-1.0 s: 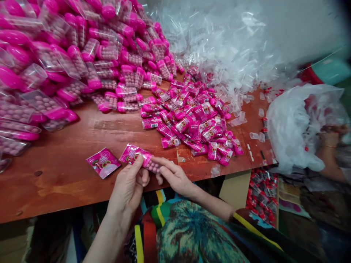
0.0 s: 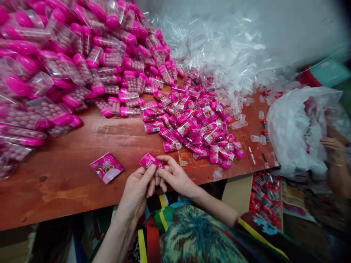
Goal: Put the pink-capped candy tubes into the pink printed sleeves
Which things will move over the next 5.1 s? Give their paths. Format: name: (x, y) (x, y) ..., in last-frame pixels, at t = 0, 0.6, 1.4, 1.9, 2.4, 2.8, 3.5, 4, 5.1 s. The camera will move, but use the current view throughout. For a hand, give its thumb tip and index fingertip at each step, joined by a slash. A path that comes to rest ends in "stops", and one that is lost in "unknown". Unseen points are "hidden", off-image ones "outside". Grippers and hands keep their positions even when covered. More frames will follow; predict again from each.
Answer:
pink-capped candy tube: (131, 111) (131, 111) (131, 111) (131, 111) (126, 121) (153, 158) (158, 166) (157, 167) (157, 163)
pink printed sleeve: hidden (103, 170) (115, 169) (121, 164) (104, 169) (123, 159) (142, 155) (141, 157) (153, 159)
left hand: (158, 165)/(159, 179) (79, 189)/(84, 189) (117, 174)/(119, 189) (122, 166)/(123, 178) (102, 174)/(99, 183) (126, 162)/(119, 171) (148, 160)/(148, 168) (154, 162)/(155, 174) (160, 167)/(164, 179)
right hand: (161, 169)/(158, 160) (113, 181)/(102, 170) (123, 176)/(120, 161) (134, 154)/(126, 145) (125, 125)/(125, 122) (157, 149)/(147, 161) (153, 175)/(156, 158) (162, 173)/(158, 157) (168, 157)/(161, 149)

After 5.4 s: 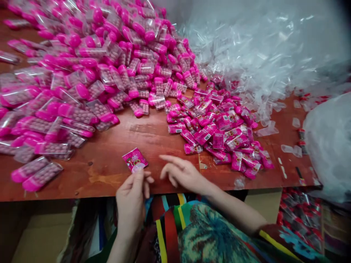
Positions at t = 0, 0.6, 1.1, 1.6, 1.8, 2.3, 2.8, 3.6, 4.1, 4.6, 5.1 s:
pink printed sleeve: (135, 160) (133, 167) (138, 168) (143, 169) (149, 162) (146, 152) (152, 147) (145, 155) (153, 153) (150, 151) (159, 152)
pink printed sleeve: hidden hidden hidden (153, 159) (155, 157) (161, 153) (162, 153) stops
left hand: (146, 169)/(152, 174) (136, 171)/(138, 182) (141, 169)/(140, 184) (144, 167)/(143, 180) (154, 160)/(151, 169) (143, 151)/(143, 163) (158, 151)/(155, 164) (144, 156)/(148, 162) (156, 155)/(154, 169) (155, 155)/(153, 164) (168, 157)/(165, 170)
right hand: (173, 161)/(160, 152) (148, 175)/(138, 166) (158, 161)/(152, 152) (157, 161)/(156, 155) (155, 160)/(153, 153) (164, 150)/(163, 139) (157, 149)/(151, 139) (157, 111)/(156, 111) (156, 116)/(158, 112) (177, 158)/(174, 146) (174, 169)/(172, 153)

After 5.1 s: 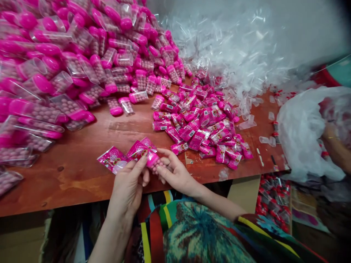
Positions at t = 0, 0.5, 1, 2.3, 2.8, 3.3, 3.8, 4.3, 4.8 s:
pink printed sleeve: (138, 152) (146, 155) (148, 154) (158, 161) hidden hidden hidden hidden hidden
pink-capped candy tube: (126, 106) (126, 106) (126, 106) (126, 106) (126, 106) (126, 106) (126, 106) (125, 105) (135, 127)
pink printed sleeve: (147, 145) (147, 145) (147, 145) (147, 145) (141, 151) (139, 152) (144, 151) (115, 152) (136, 167)
left hand: (149, 156)/(146, 171) (155, 157)/(154, 174) (157, 159)/(157, 172) (169, 166)/(160, 154) (150, 166)/(144, 158) (151, 157)/(149, 159) (153, 156)/(148, 169) (127, 157)/(120, 172) (146, 165)/(140, 177)
right hand: (156, 168)/(155, 152) (158, 165)/(154, 153) (161, 170)/(157, 156) (163, 171)/(161, 163) (162, 150)/(157, 145) (152, 152)/(153, 152) (153, 154)/(148, 148) (124, 115)/(125, 116) (134, 134)/(127, 123)

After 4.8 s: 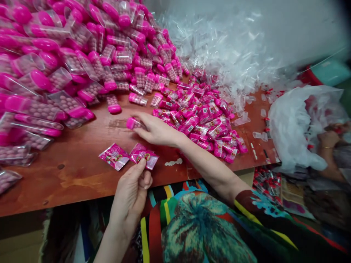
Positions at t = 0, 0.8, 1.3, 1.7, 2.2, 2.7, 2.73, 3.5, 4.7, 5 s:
pink-capped candy tube: (135, 124) (167, 161) (165, 158) (164, 158) (171, 156) (168, 159) (167, 159) (166, 159) (164, 157) (164, 154)
pink printed sleeve: (145, 156) (154, 152) (154, 153) (149, 150) (150, 150) (154, 149) (153, 149) (154, 150) (155, 149) (161, 151)
left hand: (150, 159)/(144, 171) (160, 155)/(160, 165) (157, 154)/(160, 167) (154, 155)/(153, 166) (155, 153)/(153, 161) (156, 152)/(160, 164) (157, 153)/(160, 164) (164, 154)/(164, 171) (164, 154)/(165, 168) (170, 157)/(171, 171)
right hand: (136, 130)/(129, 119) (164, 168)/(164, 150) (164, 168)/(161, 155) (162, 168)/(161, 152) (176, 153)/(167, 150) (172, 157)/(166, 153) (172, 158)/(166, 153) (168, 158)/(166, 147) (169, 157)/(164, 150) (169, 156)/(166, 153)

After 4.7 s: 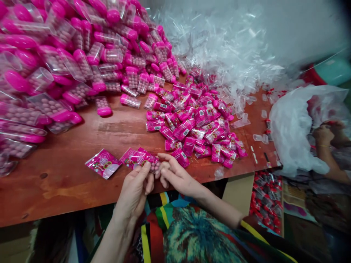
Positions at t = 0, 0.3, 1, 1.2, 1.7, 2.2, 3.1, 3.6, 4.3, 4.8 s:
pink-capped candy tube: (155, 167) (155, 162) (179, 159) stops
pink printed sleeve: (144, 158) (151, 160) (179, 159) stops
pink-capped candy tube: (131, 102) (131, 102) (131, 102) (131, 102) (131, 102) (131, 102) (123, 108) (156, 150) (151, 167) (149, 170)
pink printed sleeve: (128, 157) (128, 157) (129, 158) (129, 159) (140, 161) (133, 151) (127, 158) (133, 163) (132, 160) (130, 163)
left hand: (155, 162)/(156, 177) (162, 165)/(163, 180) (134, 171)/(136, 175) (139, 165)/(140, 171) (141, 162)/(145, 172) (142, 152)/(141, 166) (132, 159)/(132, 171) (139, 165)/(136, 172) (147, 163)/(146, 171) (146, 164)/(151, 173)
right hand: (161, 166)/(156, 157) (161, 164)/(159, 159) (141, 162)/(139, 163) (141, 167)/(138, 157) (148, 164)/(150, 163) (143, 150)/(139, 146) (127, 110)/(124, 108) (151, 160)/(149, 138) (149, 170)/(144, 156) (148, 174)/(146, 153)

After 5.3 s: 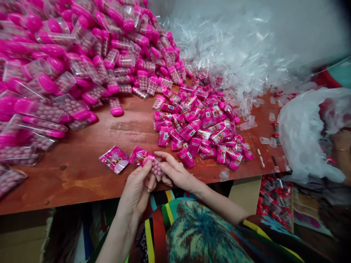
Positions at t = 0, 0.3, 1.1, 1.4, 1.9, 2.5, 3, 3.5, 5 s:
pink-capped candy tube: (155, 167) (156, 163) (151, 161) (151, 162) hidden hidden hidden hidden hidden
pink printed sleeve: (140, 156) (148, 159) (150, 161) (151, 162) hidden hidden hidden hidden hidden
pink-capped candy tube: (159, 103) (159, 103) (159, 103) (159, 103) (159, 103) (141, 129) (162, 138) (157, 148) (166, 160)
pink printed sleeve: hidden hidden (114, 159) (114, 159) (114, 159) (114, 159) (115, 159) (140, 156) (147, 158)
left hand: (156, 161)/(157, 172) (162, 164)/(162, 175) (159, 164)/(158, 175) (155, 161)/(155, 157) (154, 160)/(153, 155) (141, 173)/(145, 168) (126, 172)/(126, 161) (141, 167)/(131, 157) (148, 155)/(148, 161)
right hand: (159, 165)/(153, 155) (161, 161)/(155, 153) (159, 164)/(153, 156) (155, 164)/(153, 159) (162, 118)/(162, 116) (134, 135)/(132, 117) (153, 143)/(157, 128) (146, 157)/(150, 139) (165, 164)/(166, 152)

